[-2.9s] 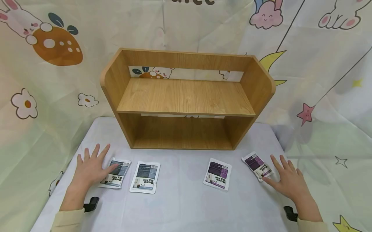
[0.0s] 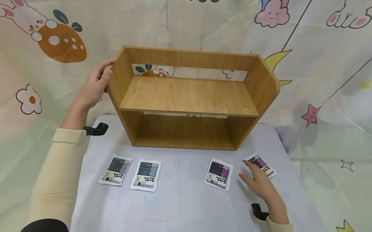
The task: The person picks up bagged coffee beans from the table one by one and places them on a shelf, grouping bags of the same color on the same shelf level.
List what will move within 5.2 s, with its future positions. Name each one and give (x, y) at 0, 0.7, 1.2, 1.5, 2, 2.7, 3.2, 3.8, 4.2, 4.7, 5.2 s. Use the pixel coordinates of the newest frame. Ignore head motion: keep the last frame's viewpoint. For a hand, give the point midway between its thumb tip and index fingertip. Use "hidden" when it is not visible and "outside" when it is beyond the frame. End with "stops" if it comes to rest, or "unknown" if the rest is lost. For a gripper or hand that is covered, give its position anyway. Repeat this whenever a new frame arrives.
purple and white coffee bag: (219, 174) (219, 174) (218, 174) (217, 173) (215, 173) (211, 169) (207, 156) (196, 139) (186, 126) (172, 107) (160, 87)
right hand: (243, 168) (228, 173) (223, 172) (222, 171) (215, 172) (210, 169) (205, 156) (193, 141) (183, 126) (170, 106) (156, 84)

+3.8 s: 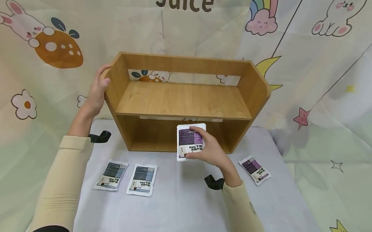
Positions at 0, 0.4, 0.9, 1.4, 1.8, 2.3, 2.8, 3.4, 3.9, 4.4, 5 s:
purple and white coffee bag: (191, 142) (181, 129) (168, 110) (156, 91) (152, 86) (150, 88) (149, 91) (154, 93) (157, 96) stops
right hand: (189, 143) (178, 129) (165, 110) (152, 88) (149, 82) (148, 85) (146, 87) (151, 89) (154, 91) (156, 95) (158, 94)

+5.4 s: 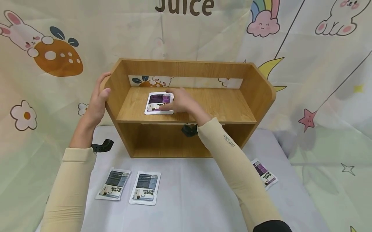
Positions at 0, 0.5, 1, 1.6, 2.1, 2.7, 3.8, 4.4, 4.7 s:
purple and white coffee bag: (263, 175) (263, 175) (263, 175) (263, 175) (263, 175) (263, 175) (257, 175) (251, 176) (246, 172)
right hand: (163, 99) (179, 111) (207, 138) (228, 150) (247, 157) (262, 164) (259, 168) (250, 171) (245, 167)

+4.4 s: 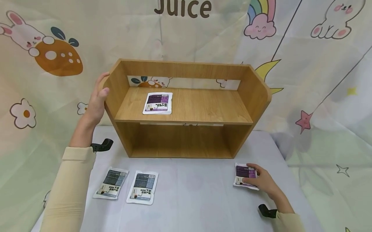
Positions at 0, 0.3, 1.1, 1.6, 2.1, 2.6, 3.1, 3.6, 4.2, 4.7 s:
purple and white coffee bag: (246, 176) (242, 172) (235, 158) (232, 143) (226, 122) (220, 107) (216, 96) (213, 97) (212, 102) (211, 102)
right hand: (247, 172) (242, 168) (236, 153) (233, 139) (228, 117) (221, 101) (216, 90) (213, 91) (212, 96) (211, 98)

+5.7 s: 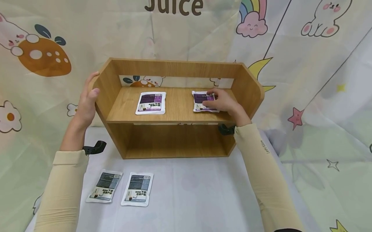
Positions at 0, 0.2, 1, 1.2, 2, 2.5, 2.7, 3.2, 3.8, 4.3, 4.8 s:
left hand: (99, 81) (99, 81) (99, 80) (99, 81) (99, 80) (99, 80) (99, 80) (102, 108) (110, 152) (129, 180) (137, 192)
right hand: (206, 97) (207, 97) (229, 81) (252, 70) (259, 86) (258, 90) stops

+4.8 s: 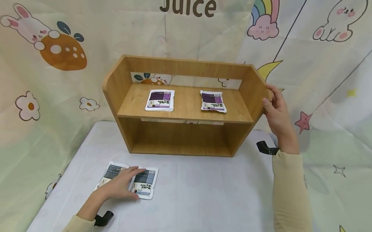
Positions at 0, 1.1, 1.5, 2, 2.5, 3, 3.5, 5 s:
blue-gray and white coffee bag: (144, 183) (149, 171) (151, 173) (150, 172) (152, 166) (155, 153) (160, 144) (162, 134)
left hand: (143, 185) (150, 171) (152, 171) (151, 170) (152, 164) (154, 151) (160, 142) (163, 130)

